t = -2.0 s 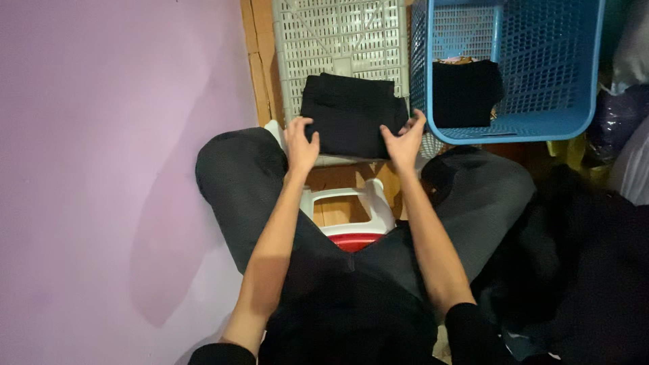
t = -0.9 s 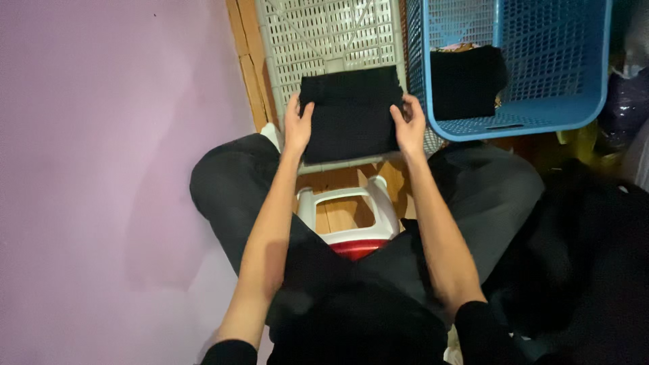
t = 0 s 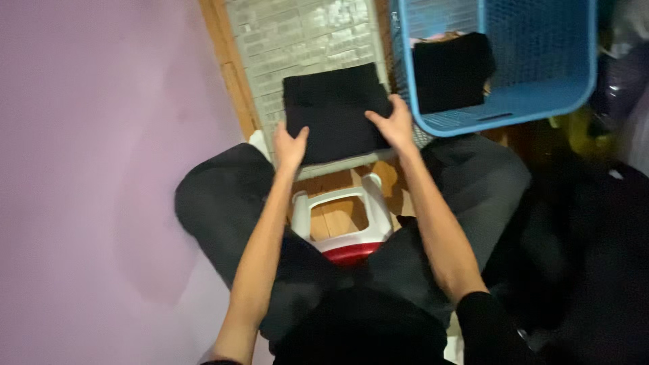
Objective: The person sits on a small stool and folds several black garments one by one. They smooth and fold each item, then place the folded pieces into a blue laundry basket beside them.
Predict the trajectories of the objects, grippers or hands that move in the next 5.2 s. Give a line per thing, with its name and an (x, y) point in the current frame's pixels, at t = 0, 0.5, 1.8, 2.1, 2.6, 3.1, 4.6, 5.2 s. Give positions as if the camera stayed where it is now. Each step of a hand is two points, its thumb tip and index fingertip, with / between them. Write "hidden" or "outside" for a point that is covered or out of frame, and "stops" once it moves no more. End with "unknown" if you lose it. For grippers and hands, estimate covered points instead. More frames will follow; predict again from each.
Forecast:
folded black garment: (336, 114) (368, 100) (467, 24) (466, 27) (462, 29) (493, 29) stops
black elastic-waist trousers: (593, 259) (593, 259) (593, 259) (593, 259) (593, 259) (593, 259) (571, 175) (458, 114)
left hand: (306, 129)/(289, 123) (331, 117)/(330, 111) (426, 62)/(412, 44) (431, 68)/(450, 38) (423, 72)/(441, 44) (454, 58)/(444, 51) (515, 124)/(518, 126) (445, 144)/(452, 127)
right hand: (367, 115)/(382, 102) (395, 94)/(409, 81) (486, 45)/(502, 26) (464, 74)/(465, 64) (463, 79)/(460, 65) (472, 63)/(470, 64) (542, 185)/(529, 173) (483, 141)/(471, 130)

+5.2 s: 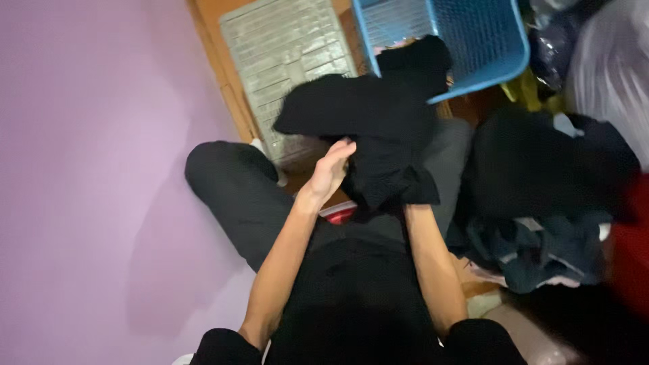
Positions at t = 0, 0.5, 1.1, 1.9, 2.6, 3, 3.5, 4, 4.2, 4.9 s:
black elastic-waist trousers: (370, 127) (339, 149) (347, 143) (341, 144) (345, 139) (346, 140) (342, 144) (345, 150) (347, 154) (340, 141)
left hand: (353, 149)/(363, 137) (334, 172)/(324, 153) (340, 190)/(326, 148) (294, 153)/(293, 145) (282, 172)/(278, 153) (288, 155)/(284, 154) (290, 152)/(284, 147) (297, 151)/(297, 157) (308, 160)/(311, 164) (277, 148)/(267, 126)
right hand: (399, 147)/(397, 142) (357, 156)/(353, 152) (360, 158)/(353, 140) (381, 148)/(375, 125) (405, 125)/(418, 97) (393, 123)/(391, 122) (371, 126)/(366, 114) (357, 141)/(359, 133) (373, 132)/(366, 136) (387, 120)/(375, 120)

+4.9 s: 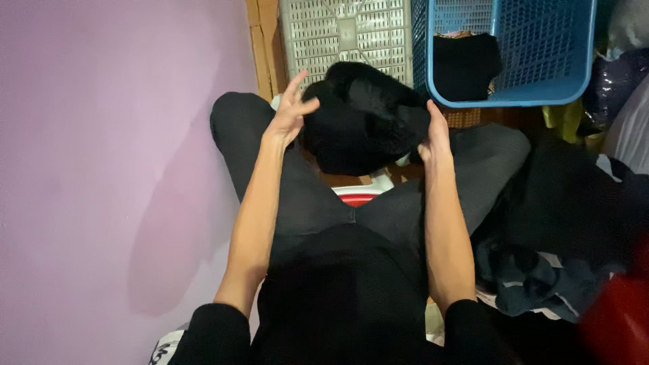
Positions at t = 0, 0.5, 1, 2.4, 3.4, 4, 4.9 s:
black elastic-waist trousers: (365, 118) (371, 121) (358, 124) (349, 125) (353, 97) (348, 47) (338, 75)
left hand: (313, 100)/(307, 75) (342, 137)/(354, 109) (294, 87)/(295, 87) (304, 84)/(304, 79) (303, 60)/(296, 72) outside (376, 139)/(371, 135)
right hand: (431, 102)/(418, 100) (421, 104)/(402, 99) (423, 117)/(427, 104) (391, 130)/(406, 110) (405, 57)/(410, 55) outside (390, 128)/(394, 127)

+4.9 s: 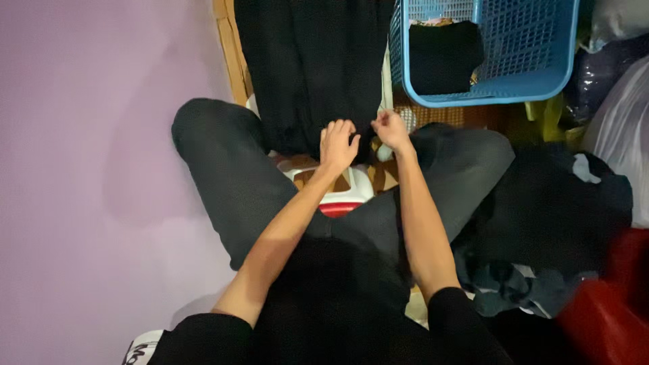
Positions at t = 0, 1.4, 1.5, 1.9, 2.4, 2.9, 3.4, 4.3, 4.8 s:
black elastic-waist trousers: (316, 66) (321, 82) (320, 80) (330, 81) (337, 85) (340, 80) (333, 71) (340, 63) (335, 65)
left hand: (357, 136)/(352, 132) (334, 109)/(337, 113) (326, 103)/(329, 110) (335, 108)/(327, 106) (332, 114)/(331, 113) (333, 122)/(335, 122) (317, 122)/(311, 122) (313, 135)/(291, 118) (295, 122)/(275, 89)
right hand: (373, 121)/(377, 120) (361, 150)/(354, 145) (372, 128)/(374, 128) (392, 124)/(398, 127) (447, 116)/(445, 118) (447, 116)/(453, 111) (359, 145)/(357, 138) (343, 119)/(346, 115) (342, 124)/(342, 122)

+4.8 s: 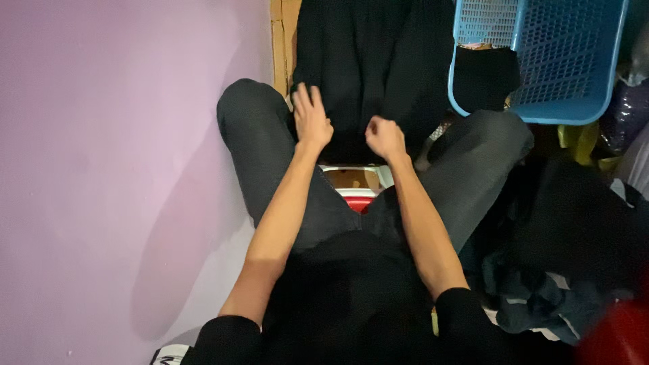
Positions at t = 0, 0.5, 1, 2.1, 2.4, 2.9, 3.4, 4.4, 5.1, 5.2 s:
black elastic-waist trousers: (372, 73) (369, 62) (373, 34) (378, 22) (372, 24) (379, 20) (393, 30) (399, 42) (403, 55) (399, 62)
left hand: (327, 122)/(313, 89) (362, 81)/(360, 51) (367, 19)/outside (311, 4)/(302, 4) outside outside outside (394, 82)/(403, 53) (394, 116)/(400, 68) (385, 133)/(392, 86)
right hand: (370, 130)/(370, 129) (389, 86)/(403, 56) (394, 10)/outside (317, 83)/(306, 57) (315, 84)/(302, 52) (304, 58)/(311, 62) (420, 45)/(421, 23) (403, 87)/(409, 89) (396, 123)/(399, 115) (402, 123)/(409, 124)

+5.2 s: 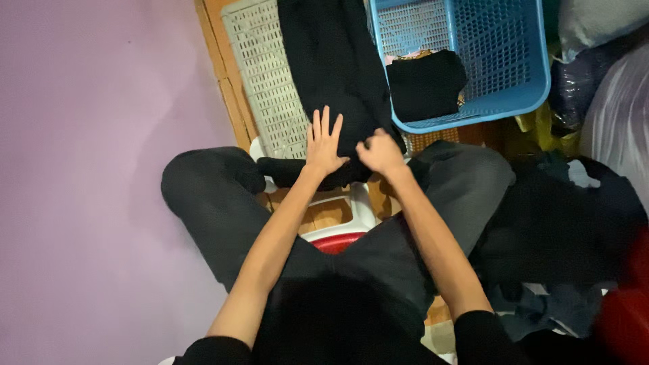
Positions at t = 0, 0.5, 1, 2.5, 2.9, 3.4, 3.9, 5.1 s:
black elastic-waist trousers: (340, 86) (346, 92) (346, 93) (329, 92) (330, 96) (329, 97) (334, 113) (348, 146)
left hand: (346, 160)/(338, 114) (331, 144)/(301, 119) (322, 148)/(306, 134) (308, 145)/(305, 136) (310, 147)/(305, 138) (312, 145)/(305, 138) (306, 147)/(285, 112) (278, 144)/(261, 122)
right hand: (360, 145)/(368, 142) (406, 146)/(418, 124) (390, 142)/(404, 119) (369, 129)/(385, 107) (371, 127)/(388, 104) (366, 135)/(369, 125) (389, 126)/(399, 106) (404, 151)/(424, 110)

